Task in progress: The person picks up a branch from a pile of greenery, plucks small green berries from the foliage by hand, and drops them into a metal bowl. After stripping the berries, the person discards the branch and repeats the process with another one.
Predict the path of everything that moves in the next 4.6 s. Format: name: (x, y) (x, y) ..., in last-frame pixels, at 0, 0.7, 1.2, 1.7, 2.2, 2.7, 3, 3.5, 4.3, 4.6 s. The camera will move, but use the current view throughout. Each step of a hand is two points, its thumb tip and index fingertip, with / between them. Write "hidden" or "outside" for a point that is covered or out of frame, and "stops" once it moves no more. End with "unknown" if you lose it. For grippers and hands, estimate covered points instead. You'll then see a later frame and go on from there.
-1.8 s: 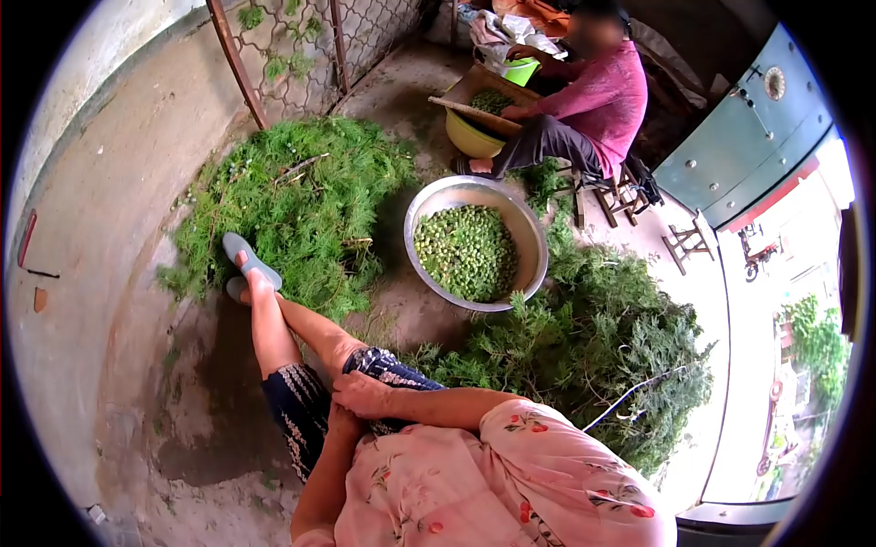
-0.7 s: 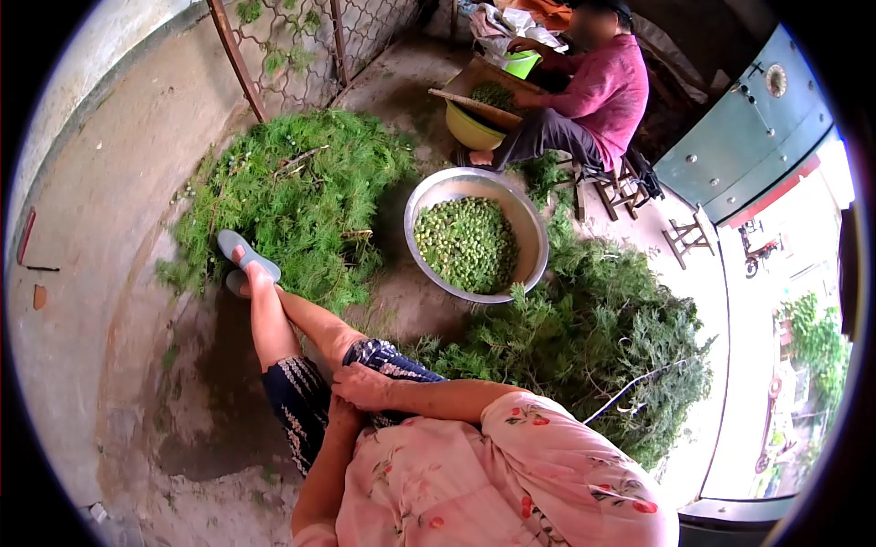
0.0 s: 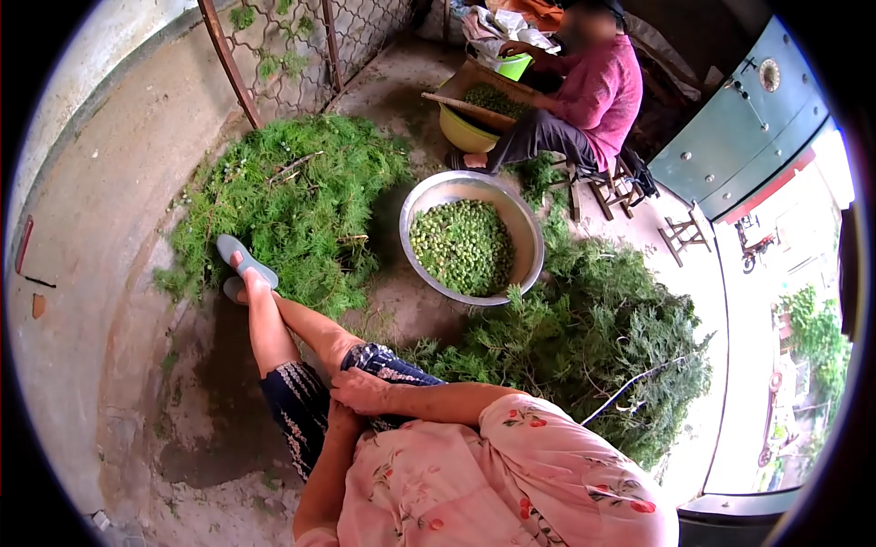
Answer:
left hand: (366, 407)/(366, 389) (366, 404)/(367, 391) (360, 408)/(358, 402) (286, 377)/(268, 366) (270, 403)/(264, 404) (328, 385)/(325, 387) (330, 438)/(319, 444) (304, 457)/(304, 452) (327, 401)/(316, 392) (299, 416)/(289, 407)
right hand: (349, 406)/(342, 399) (347, 401)/(341, 397) (340, 396)/(334, 390) (338, 384)/(328, 374) (339, 387)/(329, 376) (341, 388)/(336, 383) (340, 397)/(329, 390) (339, 413)/(330, 404) (346, 378)/(328, 355) (346, 376)/(330, 354)

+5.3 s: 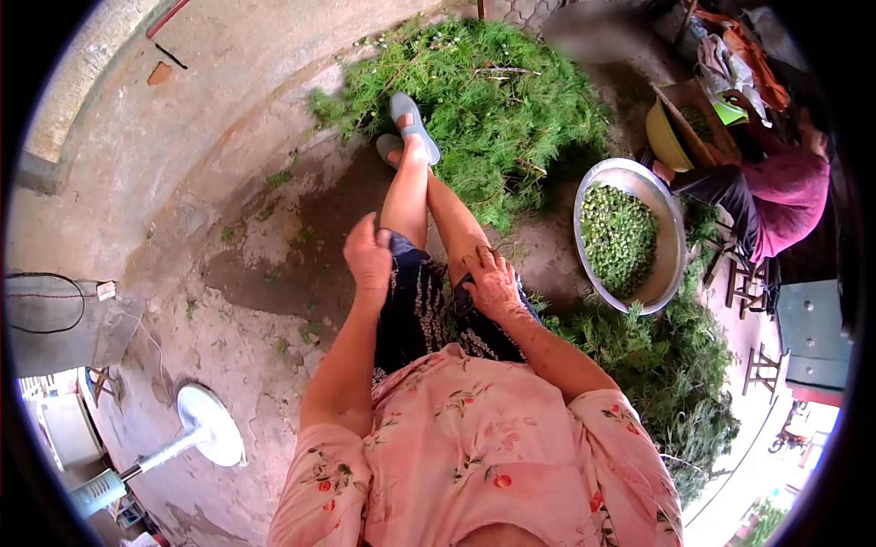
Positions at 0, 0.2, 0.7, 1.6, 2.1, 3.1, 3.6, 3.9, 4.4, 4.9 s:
left hand: (385, 236)/(377, 225) (426, 287)/(421, 265) (408, 299)/(400, 278) (379, 289)/(376, 279) (449, 290)/(449, 281) (522, 343)/(523, 337) (495, 362)/(506, 353) (513, 361)/(515, 358) (523, 347)/(527, 348) (525, 340)/(530, 341)
right hand: (469, 286)/(468, 260) (469, 285)/(468, 258) (471, 285)/(470, 256) (542, 277)/(546, 257) (522, 351)/(526, 328) (601, 318)/(631, 288) (584, 305)/(610, 275) (569, 260)/(583, 242) (504, 284)/(504, 269) (492, 296)/(490, 287)

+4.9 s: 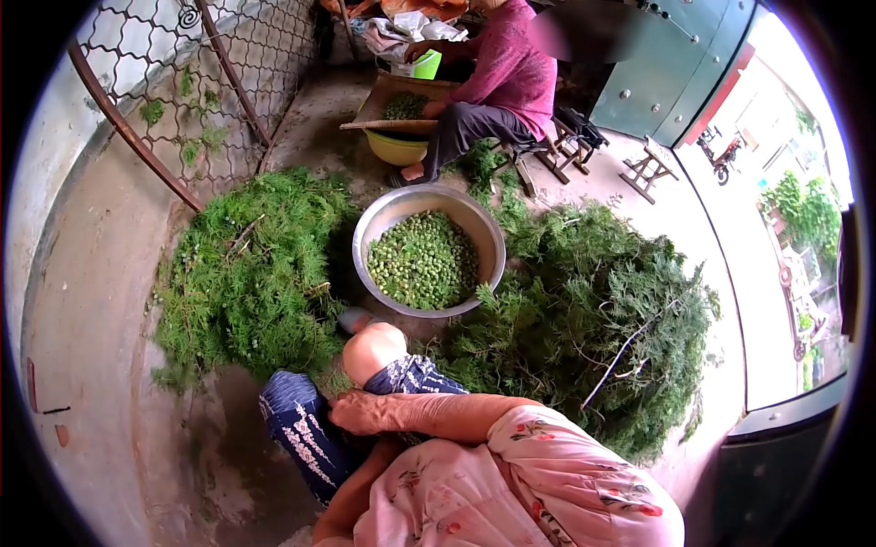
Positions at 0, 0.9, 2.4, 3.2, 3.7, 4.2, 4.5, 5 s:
left hand: (410, 419)/(418, 412) (404, 415)/(414, 407) (401, 413)/(412, 401) (402, 416)/(411, 402) (290, 484)/(287, 477) (347, 528)/(341, 521) (223, 418)/(216, 409) (310, 361)/(311, 350)
right hand: (350, 423)/(344, 418) (351, 422)/(348, 415) (356, 427)/(350, 422) (354, 418)/(344, 413) (355, 422)/(343, 413) (355, 419)/(348, 408) (361, 407)/(350, 396) (336, 339)/(334, 329)

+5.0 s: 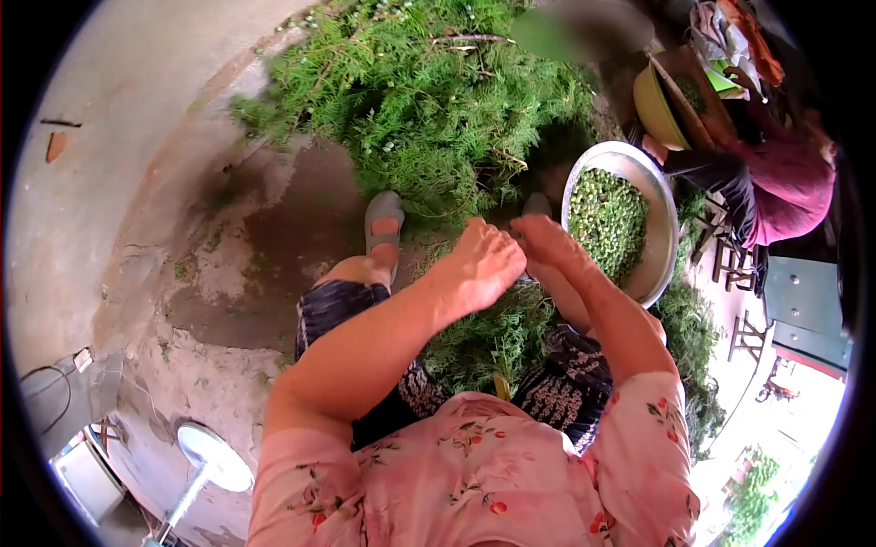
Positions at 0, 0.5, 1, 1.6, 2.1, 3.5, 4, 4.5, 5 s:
green cypress branch with berries: (458, 153) (445, 153) (431, 127) (497, 23) (373, 137) (449, 118) (454, 131) (454, 123) (473, 132)
left hand: (499, 269)/(507, 254) (513, 253)/(515, 227) (499, 239)/(506, 211) (418, 90)/(424, 86) (315, 90)/(343, 56) (466, 90)/(480, 107) (455, 124)/(445, 149) (429, 105)/(449, 97) (467, 122)/(473, 124)
right hand: (515, 247)/(519, 233) (509, 164)/(518, 162) (489, 128)/(487, 142) (546, 81)/(535, 104) (466, 220)/(463, 171) (528, 134)/(533, 112) (555, 130)/(545, 120) (575, 113)/(550, 123) (576, 119)/(560, 134)

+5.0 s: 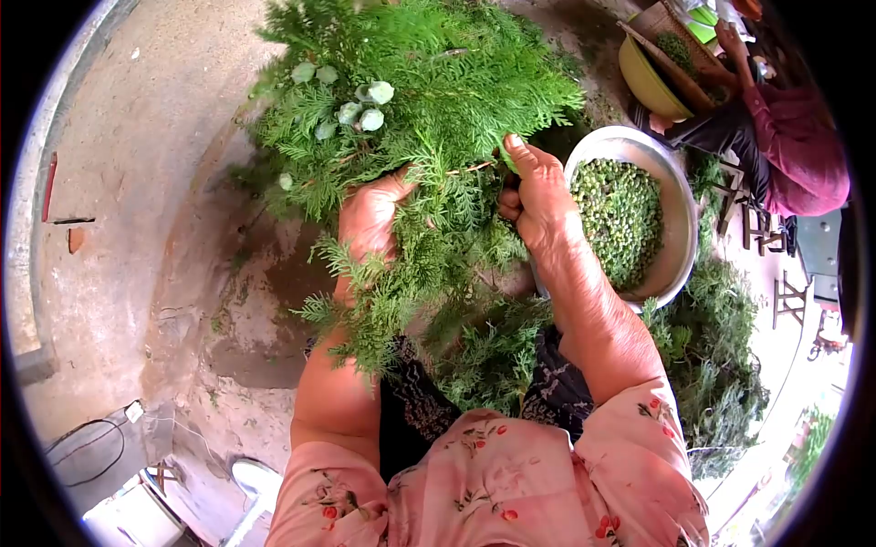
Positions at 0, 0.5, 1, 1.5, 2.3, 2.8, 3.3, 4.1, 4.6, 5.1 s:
green cypress branch with berries: (411, 178) (409, 196) (419, 190) (417, 204) (420, 216) (434, 220) (416, 222) (392, 222) (396, 197) (427, 190)
left hand: (404, 170)/(415, 166) (375, 185)/(404, 171) (399, 179)/(413, 185) (389, 183)/(396, 197) (398, 189)/(403, 218) (403, 195)/(412, 222) (376, 184)/(406, 216) (338, 186)/(384, 170) (368, 167)/(402, 140) (423, 217)/(422, 178)
right hand: (516, 132)/(505, 152) (486, 152)/(467, 175) (517, 142)/(507, 153) (513, 127)/(505, 139) (542, 119)/(530, 118) (586, 116)/(581, 129) (682, 185)/(687, 185) (586, 181)/(582, 155) (531, 163)/(522, 151) (467, 160)/(508, 107)

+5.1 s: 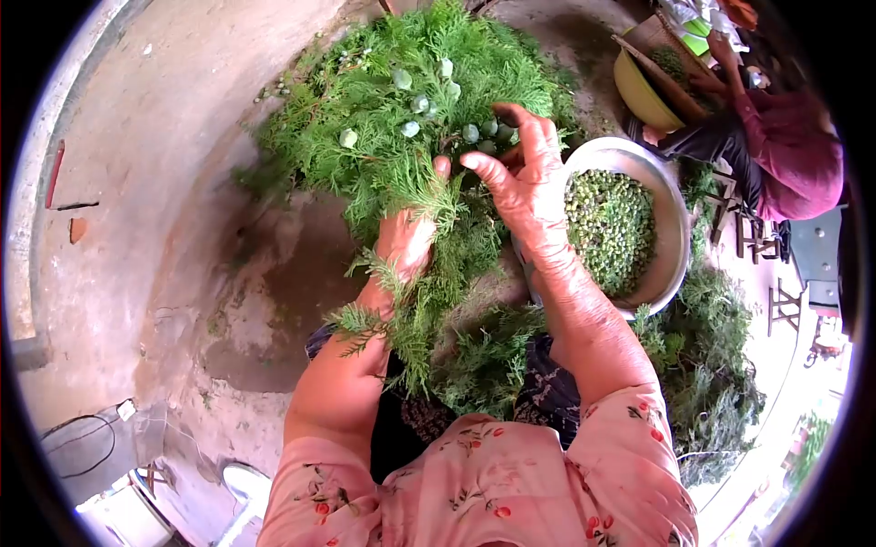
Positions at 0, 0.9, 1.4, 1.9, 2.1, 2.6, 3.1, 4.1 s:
green cypress branch with berries: (424, 191) (443, 197) (446, 206) (458, 205) (467, 210) (488, 252) (416, 380) (461, 336)
left hand: (420, 216)/(420, 180) (413, 261)/(432, 222) (430, 245)/(451, 186) (451, 250)/(463, 198) (463, 247)/(476, 199) (454, 269)/(465, 232) (386, 394)/(381, 345) (432, 360)/(444, 319)
right hand: (463, 161)/(501, 112) (478, 147)/(498, 145) (609, 115)/(592, 131) (517, 130)/(526, 125) (534, 129)/(540, 137) (656, 180)/(643, 191) (700, 334)/(683, 340) (735, 267)/(734, 264)

